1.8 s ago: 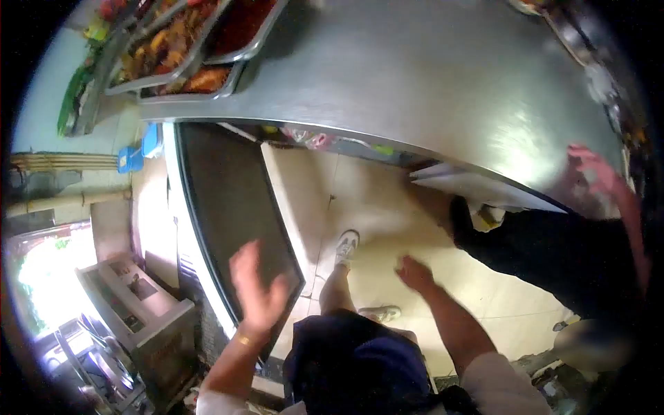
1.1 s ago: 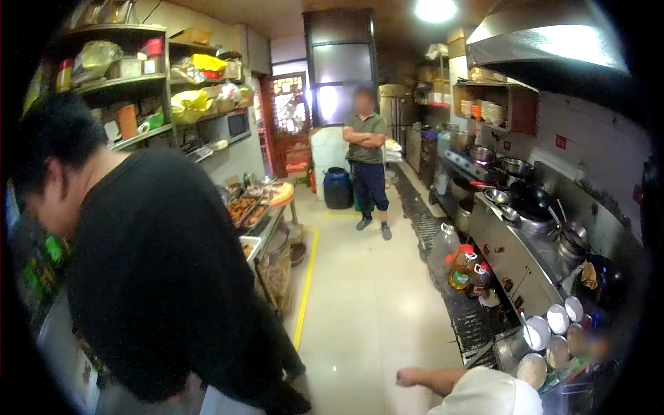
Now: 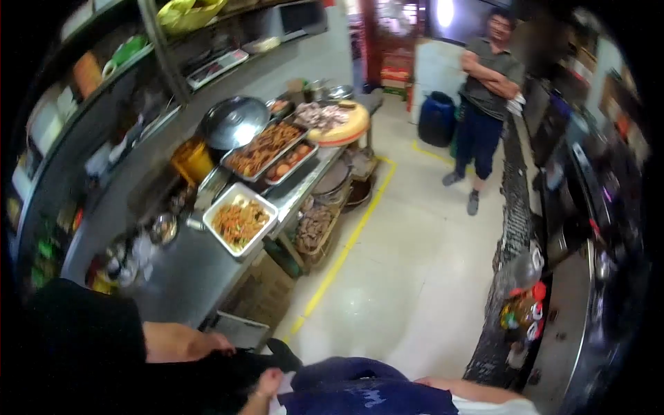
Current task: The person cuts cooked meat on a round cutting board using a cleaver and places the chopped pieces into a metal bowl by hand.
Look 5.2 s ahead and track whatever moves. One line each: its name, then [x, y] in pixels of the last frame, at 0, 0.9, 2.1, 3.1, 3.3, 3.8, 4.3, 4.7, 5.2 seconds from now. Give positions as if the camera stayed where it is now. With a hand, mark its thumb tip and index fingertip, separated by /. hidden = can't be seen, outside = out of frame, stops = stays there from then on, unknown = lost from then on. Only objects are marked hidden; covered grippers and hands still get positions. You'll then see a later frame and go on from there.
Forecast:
cleaver: [332, 103] [332, 103] [350, 104] [352, 113] [351, 112] [348, 116] [346, 106] [358, 102] [357, 102]
left hand: [280, 364]/[279, 363] [358, 152]/[358, 151] [359, 119]/[356, 115] [357, 121]/[354, 121] [357, 122]/[354, 121] [354, 124]/[352, 122] [356, 120]/[347, 115] [357, 119]/[350, 118] [358, 118]/[355, 118]
right hand: [410, 392]/[405, 393] [413, 189]/[411, 190] [370, 97]/[362, 96] [363, 103]/[357, 103] [361, 103]/[355, 105] [358, 108]/[353, 109] [363, 98]/[358, 99] [371, 95]/[366, 97] [370, 95]/[364, 95]

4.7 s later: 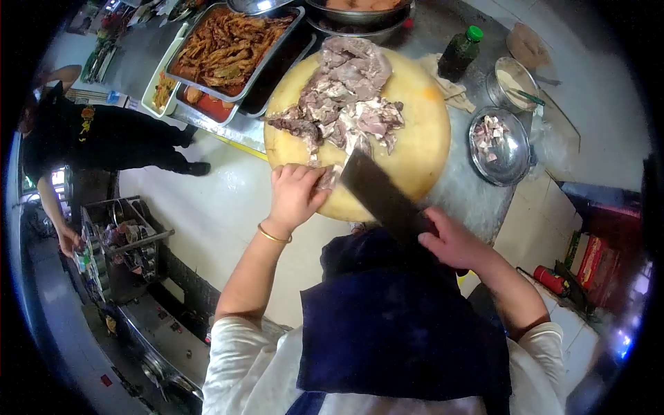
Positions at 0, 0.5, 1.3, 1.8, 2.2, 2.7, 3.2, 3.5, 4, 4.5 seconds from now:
cleaver: [384, 198] [359, 197] [341, 197] [341, 195] [332, 199] [345, 207] [360, 198] [387, 210] [461, 208] [471, 205]
pinkish-gray piece of cooked meat: [325, 179] [336, 192] [339, 187] [335, 192] [334, 191] [340, 191] [350, 184] [347, 189] [359, 181] [359, 181]
left hand: [327, 191]/[325, 172] [341, 194]/[332, 186] [340, 196]/[332, 196] [337, 192]/[329, 188] [339, 192]/[332, 186] [335, 188]/[334, 173] [333, 185]/[334, 174] [334, 186]/[333, 168] [361, 156]/[363, 156] [376, 89]/[375, 69]
right hand: [422, 240]/[427, 221] [413, 237]/[418, 219] [404, 236]/[411, 220] [392, 223]/[396, 211] [386, 216]/[392, 204] [398, 222]/[404, 210] [397, 222]/[404, 211] [435, 238]/[439, 221] [462, 254]/[468, 239] [459, 255]/[468, 246]

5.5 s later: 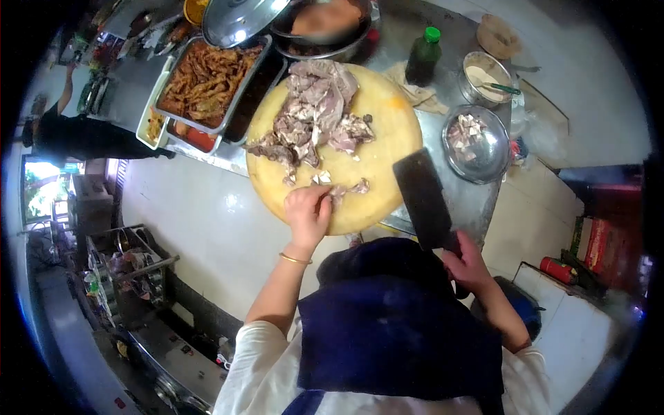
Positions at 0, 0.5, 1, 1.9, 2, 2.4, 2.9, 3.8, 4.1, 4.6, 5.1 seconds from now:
cleaver: [423, 201] [380, 207] [366, 193] [390, 190] [365, 211] [367, 195] [347, 200] [317, 185] [339, 190] [347, 209] [333, 192]
small gray chunk of cooked meat: hidden hidden hidden [306, 176] [298, 177] [322, 202] [322, 203] [323, 203] [323, 201] [328, 211] [328, 210]
left hand: [330, 199]/[331, 191] [355, 197]/[354, 194] [347, 193]/[348, 190] [302, 182]/[299, 165] [299, 184]/[293, 171] [317, 211]/[312, 203] [322, 212]/[318, 199] [323, 210]/[319, 199] [317, 210]/[320, 197] [337, 212]/[325, 205] [331, 217]/[324, 209]
right hand: [444, 254]/[445, 241] [416, 258]/[422, 242] [407, 238]/[411, 224] [415, 242]/[417, 233] [405, 257]/[406, 239] [402, 241]/[404, 220] [387, 246]/[391, 224] [350, 219]/[358, 205] [371, 220]/[378, 205] [393, 256]/[397, 239] [373, 232]/[377, 220]

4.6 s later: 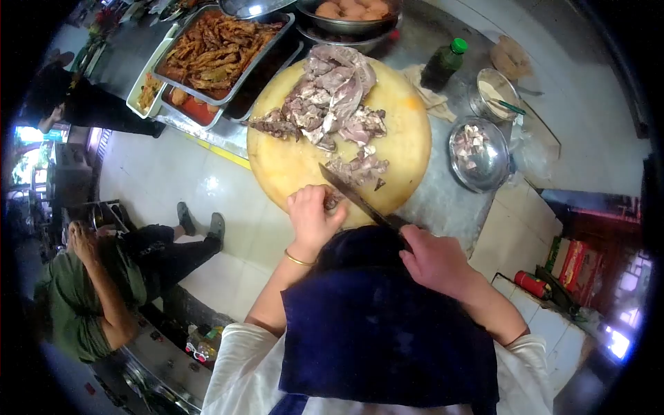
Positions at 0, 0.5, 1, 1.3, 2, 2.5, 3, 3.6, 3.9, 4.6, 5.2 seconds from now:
cleaver: [359, 201] [343, 182] [333, 192] [344, 206] [355, 183] [367, 209] [341, 203] [324, 201] [381, 194] [431, 188] [449, 190]
small pale scrap of meat: hidden hidden hidden hidden hidden [316, 175] [318, 200] [316, 204] hidden hidden hidden
handful of chopped meat: [359, 168] [359, 168] [359, 168] [359, 168] [359, 168] [359, 168] [359, 168] [359, 168] [359, 168] [386, 177] [438, 169]
left hand: [341, 204]/[330, 195] [334, 208]/[328, 200] [332, 209]/[326, 204] [334, 210]/[329, 205] [329, 198]/[329, 190] [309, 188]/[307, 183] [322, 203]/[316, 198] [317, 210]/[310, 205] [321, 196]/[321, 180] [393, 195]/[392, 156] [453, 176]/[455, 155]
right hand: [402, 254]/[408, 236] [380, 227]/[384, 216] [372, 232]/[379, 220] [390, 255]/[395, 239] [384, 235]/[389, 217] [398, 257]/[407, 241] [379, 248]/[388, 237] [363, 247]/[370, 235] [402, 241]/[408, 232] [434, 231]/[432, 229] [452, 231]/[448, 219]

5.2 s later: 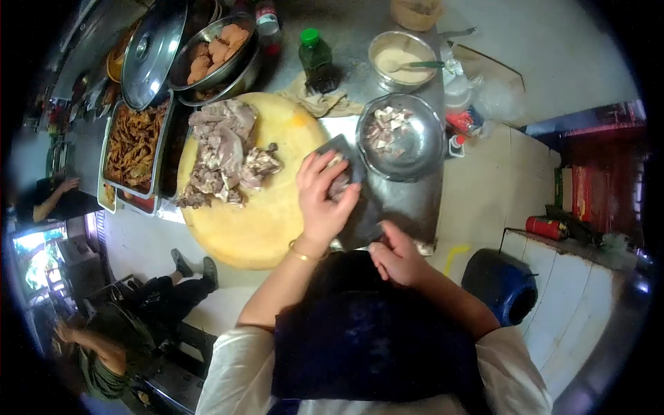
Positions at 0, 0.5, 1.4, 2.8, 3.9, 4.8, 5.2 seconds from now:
cleaver: [355, 202] [452, 137] [329, 186] [273, 219] [221, 234] [235, 234] [231, 218]
handful of chopped meat: [338, 184] [393, 141] stops
left hand: [353, 186]/[343, 166] [378, 143]/[378, 136] [232, 161]/[218, 151] [261, 255]/[247, 245] [255, 250]/[246, 244] stops
right hand: [370, 247]/[365, 234] [461, 197]/[458, 182] [367, 231]/[369, 208] [336, 246]/[323, 224] [261, 243]/[261, 229] [272, 250]/[268, 235] [278, 247]/[277, 229]

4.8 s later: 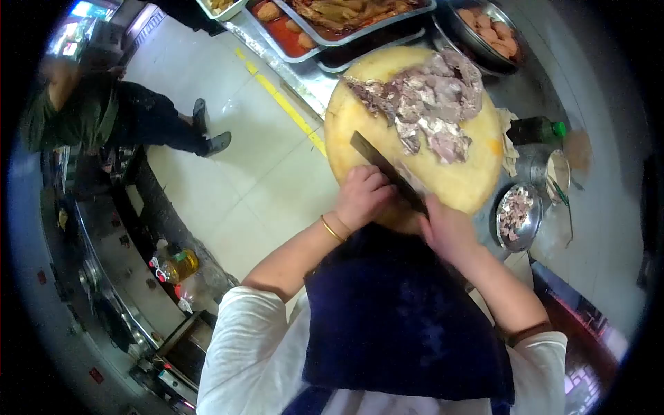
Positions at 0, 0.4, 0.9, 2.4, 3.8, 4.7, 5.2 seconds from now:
cleaver: [389, 172] [417, 164] [481, 203] [458, 214] [442, 190] [446, 192] [436, 212]
fatty white slab of cooked meat: [405, 185] [401, 191] [427, 194] [427, 196] [415, 198] [414, 198] [412, 204]
left hand: [385, 199]/[393, 190] [390, 199]/[395, 191] [415, 188]/[425, 175] [415, 208]/[424, 179] [414, 208]/[415, 189] [413, 207]/[413, 189] [414, 210]/[410, 196]
right hand: [419, 219]/[428, 205] [437, 225]/[448, 212] [468, 257]/[476, 251] [459, 267]/[467, 255] [451, 244]/[460, 234] [451, 243]/[459, 232] [449, 262]/[458, 251]

